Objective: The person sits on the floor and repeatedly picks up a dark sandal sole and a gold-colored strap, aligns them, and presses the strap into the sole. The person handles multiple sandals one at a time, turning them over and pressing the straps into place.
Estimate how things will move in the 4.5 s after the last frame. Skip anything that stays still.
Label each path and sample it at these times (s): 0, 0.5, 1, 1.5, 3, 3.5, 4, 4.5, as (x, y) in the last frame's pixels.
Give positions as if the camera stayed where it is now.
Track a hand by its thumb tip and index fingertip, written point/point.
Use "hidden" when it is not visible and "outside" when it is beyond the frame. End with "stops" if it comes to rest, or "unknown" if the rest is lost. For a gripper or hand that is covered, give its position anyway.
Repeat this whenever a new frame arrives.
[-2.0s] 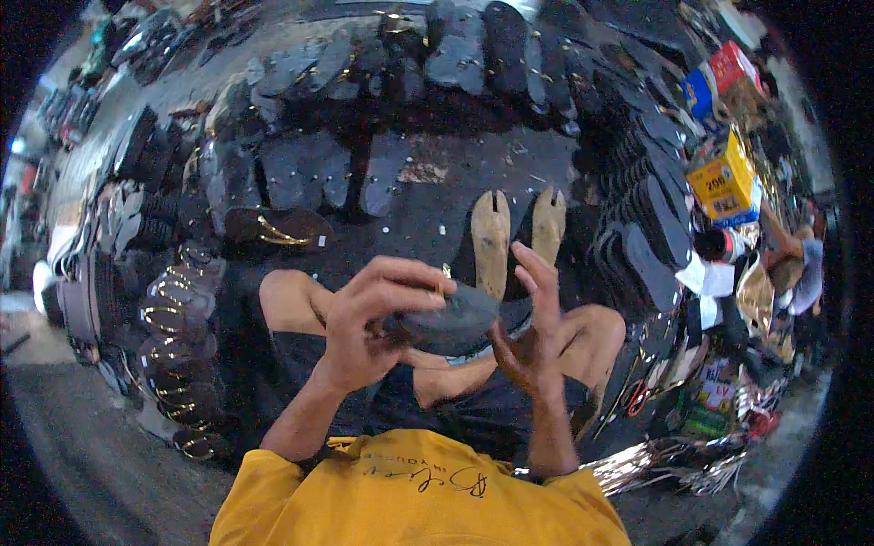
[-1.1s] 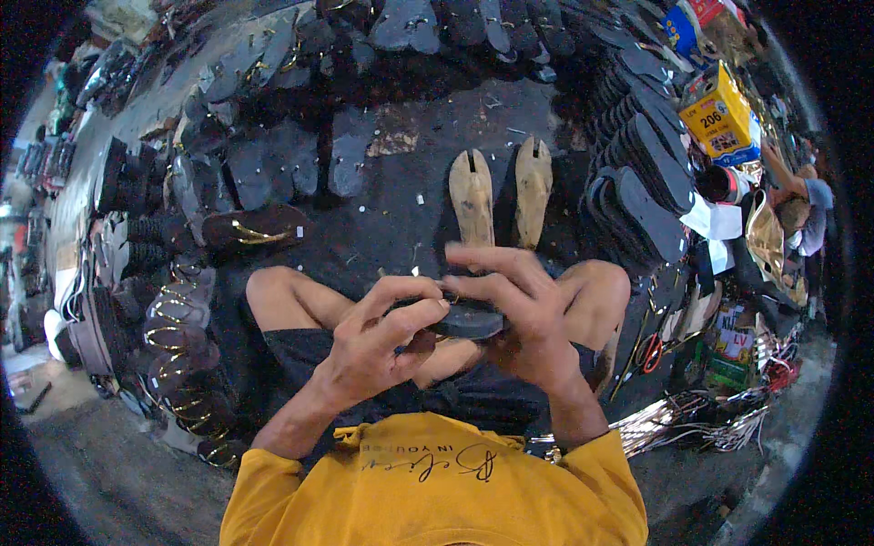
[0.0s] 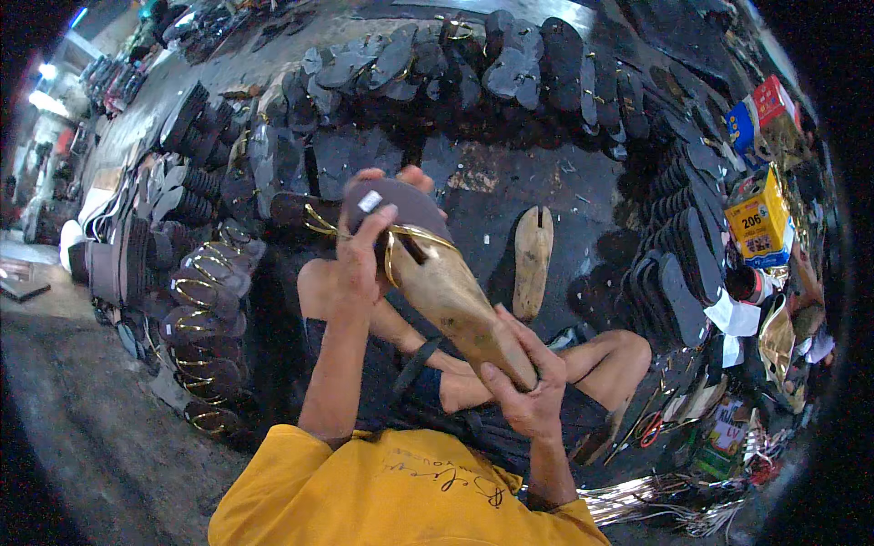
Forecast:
dark sandal with gold strap: (396, 225) (421, 223) (463, 272) (470, 311) (467, 246) (467, 260) (504, 316) (186, 351)
wooden shoe last: (457, 303) (467, 277) (437, 314) (441, 346) (482, 297) (585, 270) stops
left hand: (387, 207)/(373, 170) (434, 217)/(428, 184) (399, 284)/(435, 287) (392, 371)/(466, 338) (437, 290)/(477, 290) (428, 262)/(482, 273) (484, 383)/(495, 353) (209, 373)/(206, 369)
right hand: (490, 364)/(504, 321) (479, 330)/(499, 290) (484, 325)/(462, 326) (471, 381)/(443, 370) (454, 383)/(523, 287) (572, 294)/(609, 261) (502, 290)/(523, 202) (424, 208)/(450, 180)

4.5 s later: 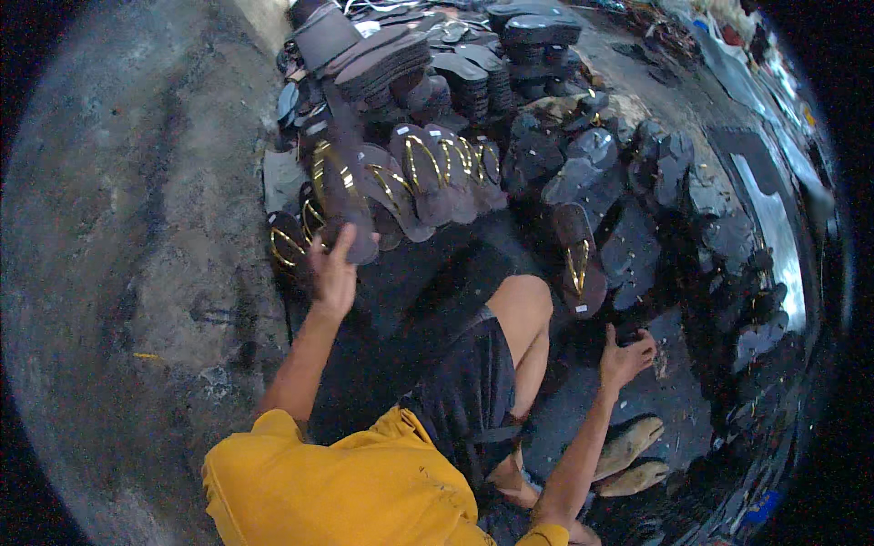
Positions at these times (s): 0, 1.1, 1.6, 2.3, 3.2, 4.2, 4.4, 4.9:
dark sandal with gold strap: (344, 184) (439, 239) stops
dark sandal with gold strap: hidden (589, 497) (577, 499) (619, 341) (600, 424) (652, 452) (632, 464) (632, 406)
wooden shoe last: (632, 479) (632, 479) (632, 479) (581, 466) (573, 427) (625, 478) (612, 495) (593, 458)
left hand: (348, 230)/(345, 219) (584, 520)/(631, 508) (575, 471)/(613, 480) (646, 324)/(657, 291) (580, 399)/(572, 408) (610, 455)/(604, 443) (587, 464)/(576, 454) (547, 447)/(555, 450)
right hand: (616, 323)/(647, 329) (583, 511)/(622, 504) (584, 496)/(611, 489) (562, 501)/(580, 486) (572, 462)/(558, 446) (537, 490)/(605, 479) (554, 534)/(569, 470) (514, 527)/(616, 483)

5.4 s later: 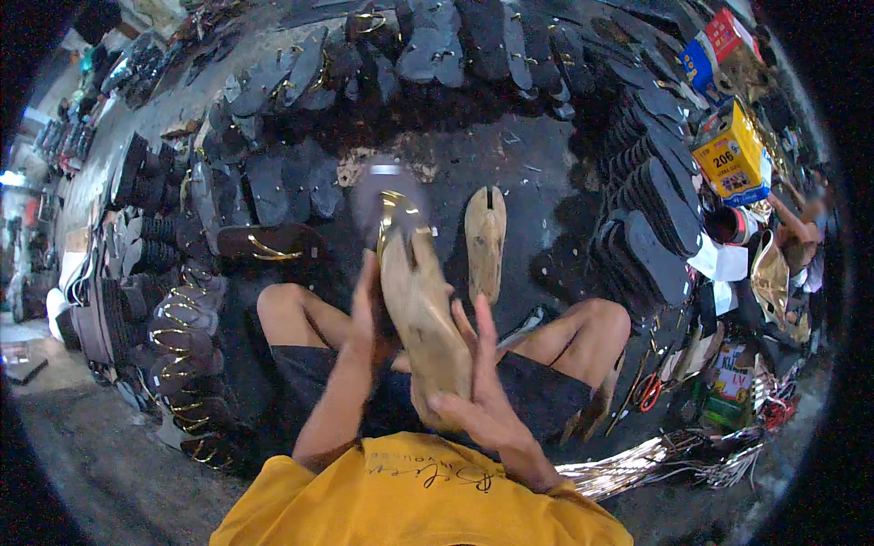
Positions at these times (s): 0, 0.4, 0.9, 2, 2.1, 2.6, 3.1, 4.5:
dark sandal with gold strap: (389, 225) (395, 280) (288, 340) (187, 378) stops
dark sandal with gold strap: (270, 246) (270, 246) (270, 246) (417, 339) (420, 344) (425, 350) (361, 263) (423, 311)
wooden shoe last: (485, 243) (485, 243) (485, 243) (485, 243) (485, 243) (485, 243) (472, 251) (381, 343)
wooden shoe last: (423, 321) (541, 245) stops
left hand: (365, 259)/(410, 257) (390, 311)/(449, 303) (342, 364)/(328, 340) (395, 368)/(401, 348) (397, 371)/(402, 351) (399, 372)/(410, 347) (314, 237)/(312, 188) (332, 336)/(394, 322)
right hand: (434, 388)/(486, 293) (492, 263)/(524, 199) (363, 302)/(335, 218) (434, 353)/(424, 321) (436, 355)/(428, 324) (437, 357)/(433, 324) (475, 283)/(499, 246) (439, 348)/(420, 359)

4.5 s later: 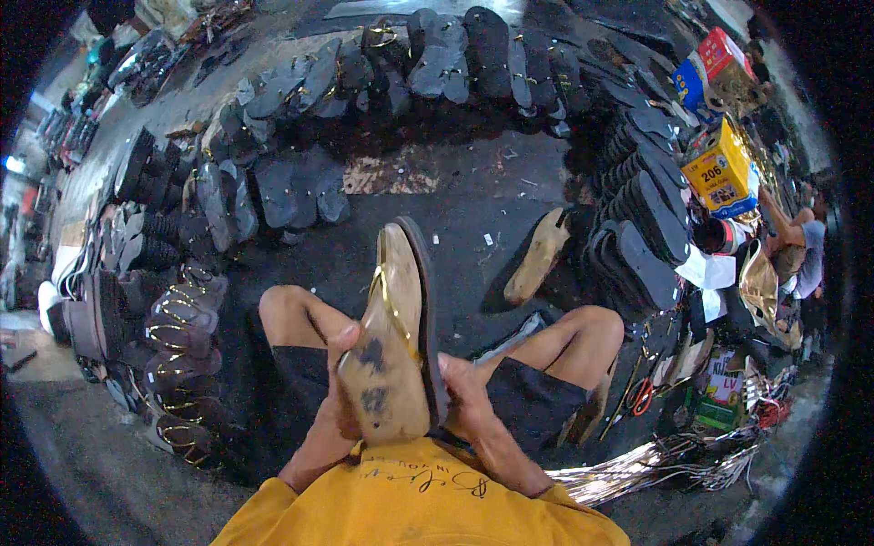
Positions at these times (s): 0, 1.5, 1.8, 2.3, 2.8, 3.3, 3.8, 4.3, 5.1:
dark sandal with gold strap: (425, 314) (440, 233) (403, 204) (400, 292) (206, 328) (183, 331) stops
dark sandal with gold strap: (277, 191) (277, 191) (277, 191) (277, 191) (277, 191) (315, 207) (444, 334) (445, 338) (453, 343)
wooden shoe last: (385, 341) (460, 264) (403, 297) (487, 235) stops
left hand: (340, 331)/(398, 321) (410, 302)/(424, 299) (362, 285)/(362, 270) (384, 340)/(355, 292) (237, 369)/(227, 361) (259, 345)/(250, 329) (427, 357)/(438, 323) (441, 362)/(434, 318) (427, 348)/(437, 325)
right hand: (440, 349)/(421, 360) (412, 346)/(495, 258) (396, 368)/(447, 294) (424, 272)/(440, 210) (314, 246)/(284, 208) (389, 232)/(397, 211) (456, 344)/(455, 308) (469, 352)/(463, 319) (465, 346)/(465, 312)

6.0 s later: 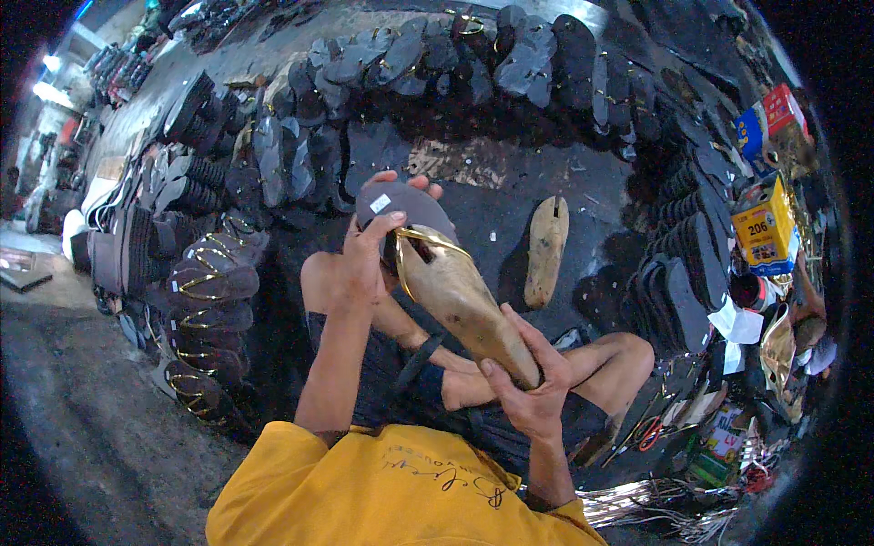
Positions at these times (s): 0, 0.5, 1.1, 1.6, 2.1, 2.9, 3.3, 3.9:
dark sandal with gold strap: (403, 221) (420, 222) (470, 269) (487, 300) (513, 251) (410, 261) (473, 235) (487, 273)
wooden shoe last: (462, 303) (461, 281) (435, 309) (440, 339) (500, 290) (445, 332) (479, 279) hidden
left hand: (399, 213)/(389, 168) (437, 219)/(435, 188) (403, 278)/(439, 284) (398, 341)/(457, 320) (482, 309)/(476, 284) (476, 352)/(499, 338) (444, 281)/(490, 288) (454, 303)/(510, 316)
right hand: (491, 365)/(511, 320) (479, 336)/(499, 297) (482, 325)/(464, 331) (479, 382)/(450, 371) (467, 369)/(532, 307) (451, 436)/(506, 314) (463, 363)/(540, 286) (545, 269)/(589, 209)

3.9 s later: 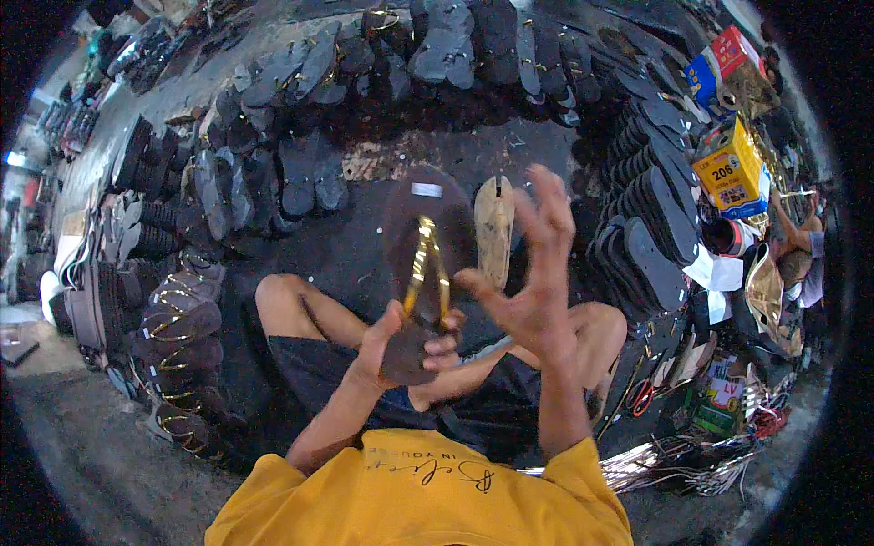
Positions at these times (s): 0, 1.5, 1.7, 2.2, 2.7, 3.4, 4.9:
dark sandal with gold strap: (425, 270) (201, 272) (161, 383) (183, 399) stops
dark sandal with gold strap: (296, 177) (296, 177) (296, 177) (318, 221) (412, 358) (372, 289) (423, 285)
wooden shoe last: (493, 229) (493, 229) (493, 229) (493, 229) (493, 229) (498, 233) (396, 321)
left hand: (393, 307)/(457, 310) (235, 320)/(216, 318) (181, 383)/(174, 384) (274, 333)/(243, 307) (397, 374)/(408, 343) (367, 282)/(376, 232) (348, 312)/(399, 309)
right hand: (484, 256)/(518, 186) (284, 259)/(276, 234) (328, 206)/(306, 178) (396, 256)/(406, 234) (435, 355)/(426, 322) (471, 258)/(486, 232) (445, 328)/(429, 345)

